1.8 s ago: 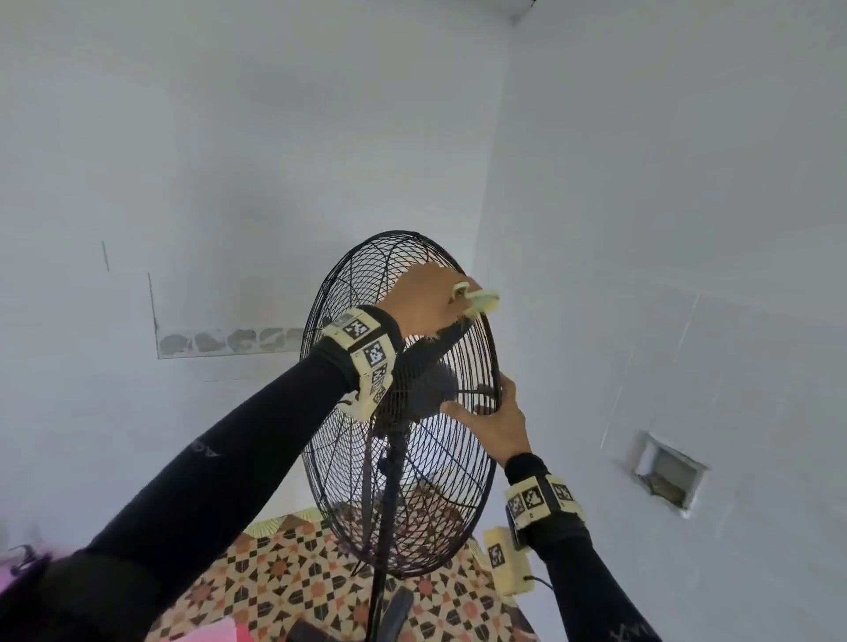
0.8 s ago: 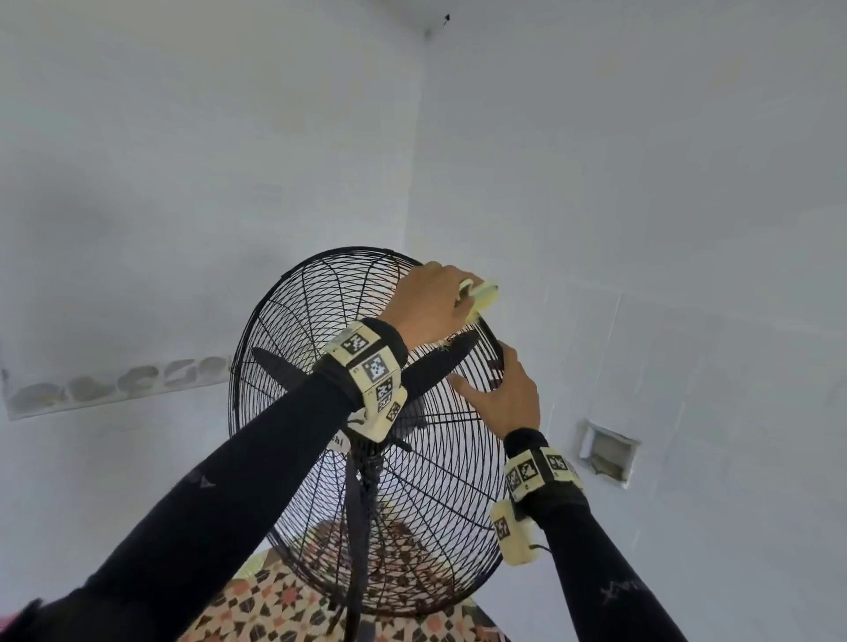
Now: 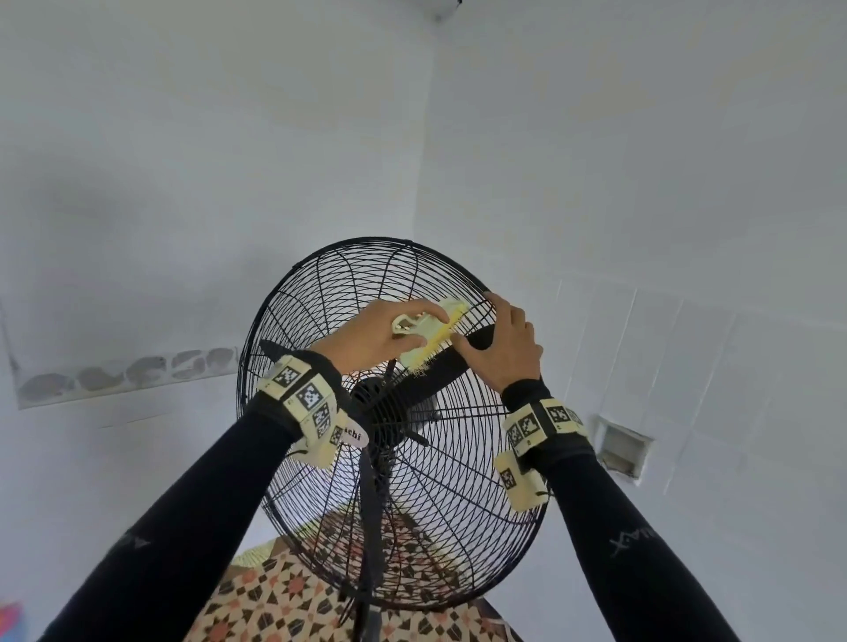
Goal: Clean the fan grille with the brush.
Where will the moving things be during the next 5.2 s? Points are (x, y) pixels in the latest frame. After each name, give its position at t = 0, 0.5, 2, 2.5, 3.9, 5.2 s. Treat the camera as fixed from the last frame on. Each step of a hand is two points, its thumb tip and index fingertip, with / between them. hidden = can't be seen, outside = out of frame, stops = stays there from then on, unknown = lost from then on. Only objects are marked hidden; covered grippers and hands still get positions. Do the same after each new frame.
pale green brush with yellow bristles: (430, 331) (423, 329) (377, 396) (378, 409) (381, 413) (346, 350)
left hand: (427, 336)/(448, 321) (392, 358)/(394, 368) (348, 425)/(352, 436) (342, 439)/(349, 450) (347, 450)/(356, 459) (338, 385)/(347, 389)
right hand: (456, 335)/(489, 296) (460, 344)/(490, 303) (468, 346)/(498, 307) (472, 348)/(502, 309) stops

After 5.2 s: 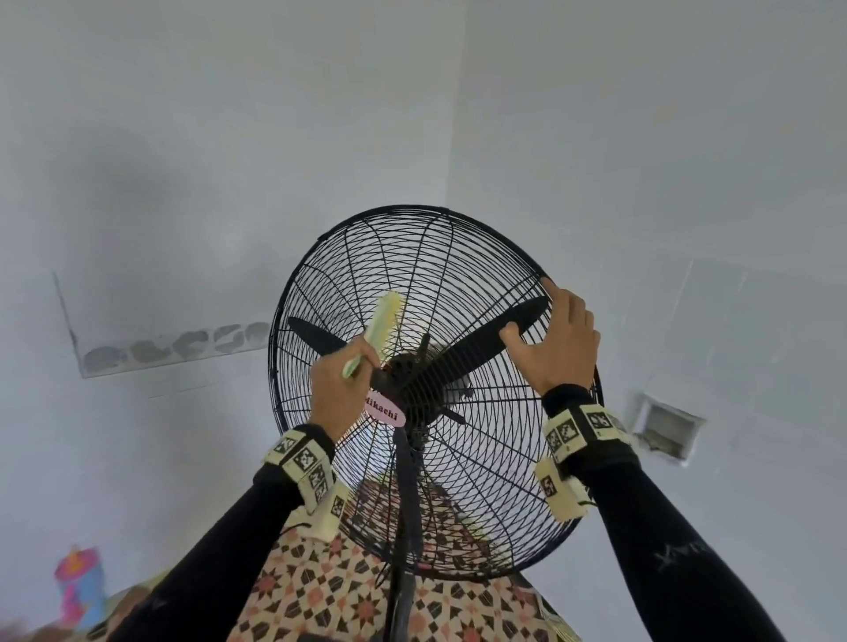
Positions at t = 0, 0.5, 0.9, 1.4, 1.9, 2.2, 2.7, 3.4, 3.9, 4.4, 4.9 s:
pale green brush with yellow bristles: (381, 324) (398, 328) (402, 322) (434, 316) (415, 282) (402, 276) (454, 270) (426, 259) (485, 246) (451, 210) (461, 186)
left hand: (373, 360)/(383, 365) (390, 368)/(401, 373) (395, 361)/(407, 365) (410, 338)/(422, 343) (408, 319)/(420, 321) (397, 311)/(411, 314) (441, 304)/(452, 312) (421, 297)/(433, 303) (456, 250)/(473, 261) (434, 232)/(448, 242) (448, 185)/(459, 183)

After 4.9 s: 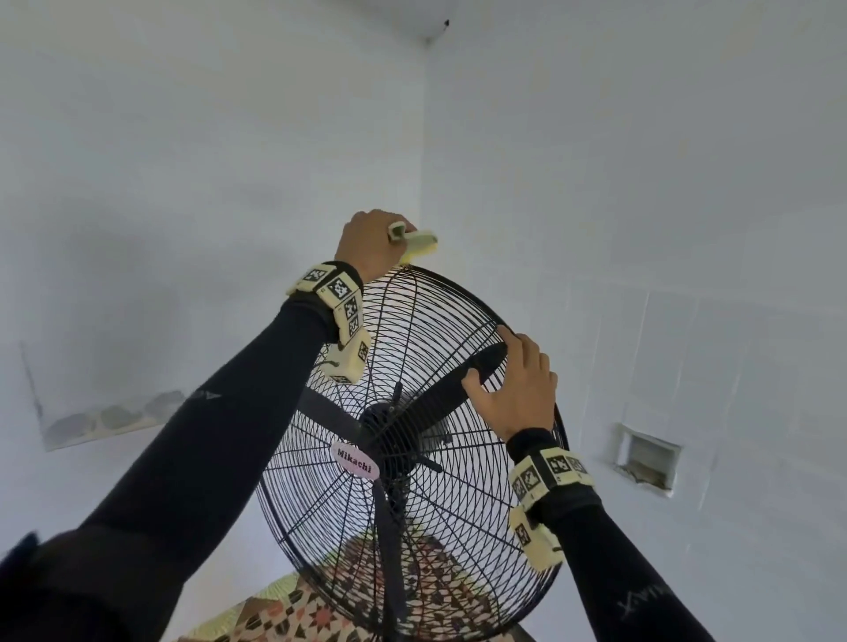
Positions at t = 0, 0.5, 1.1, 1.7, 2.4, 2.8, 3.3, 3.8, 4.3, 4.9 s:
pale green brush with yellow bristles: (416, 245) (449, 254) (444, 239) (374, 279) (362, 282) (360, 302) (354, 363) (345, 391) (344, 383) (344, 436)
left hand: (404, 244)/(414, 241) (454, 253)/(444, 254) (436, 228)/(426, 227) (382, 251)/(398, 229) (350, 306)/(357, 307) (347, 321)/(351, 322) (343, 392)/(348, 392) (327, 422)/(329, 413) (328, 404)/(324, 362) (333, 451)/(326, 406)
right hand: (473, 371)/(504, 332) (472, 370)/(504, 332) (476, 372)/(507, 333) (474, 370)/(505, 331) (475, 370)/(506, 334) (474, 370)/(505, 333) (477, 371)/(508, 334) (470, 363)/(504, 326) (427, 309)/(468, 284) (434, 312)/(473, 289)

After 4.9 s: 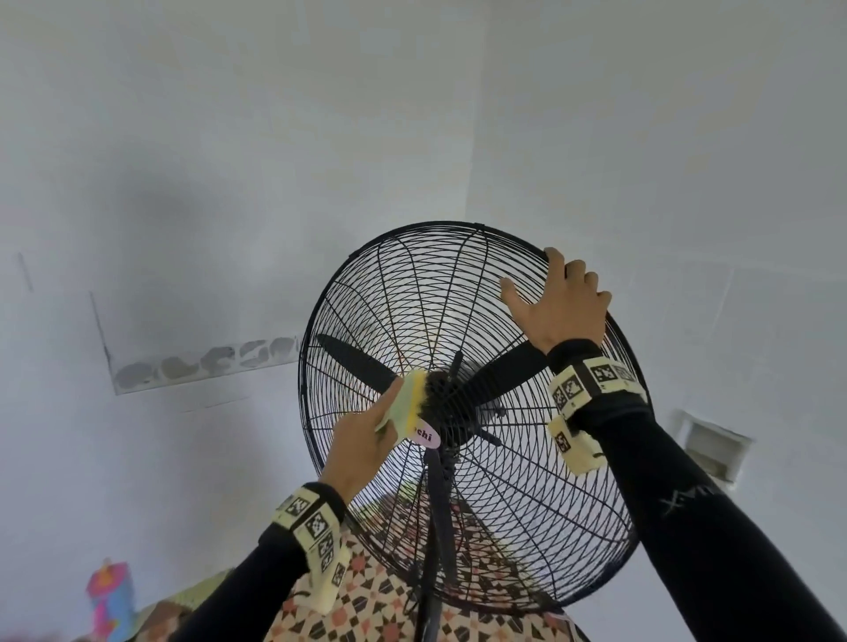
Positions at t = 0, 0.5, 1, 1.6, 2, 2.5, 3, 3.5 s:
pale green brush with yellow bristles: (405, 405) (414, 411) (418, 436) (390, 434) (469, 450) (467, 444) (451, 549) outside
left hand: (393, 419)/(388, 374) (399, 425)/(401, 383) (394, 440)/(398, 400) (381, 446)/(379, 407) (445, 458)/(454, 416) (441, 456)/(445, 411) (427, 551)/(425, 522) outside
right hand: (509, 280)/(553, 256) (504, 280)/(547, 255) (514, 307)/(563, 269) (576, 345)/(615, 308) (584, 337)/(612, 301) (596, 343)/(618, 306) (456, 552)/(453, 489) outside

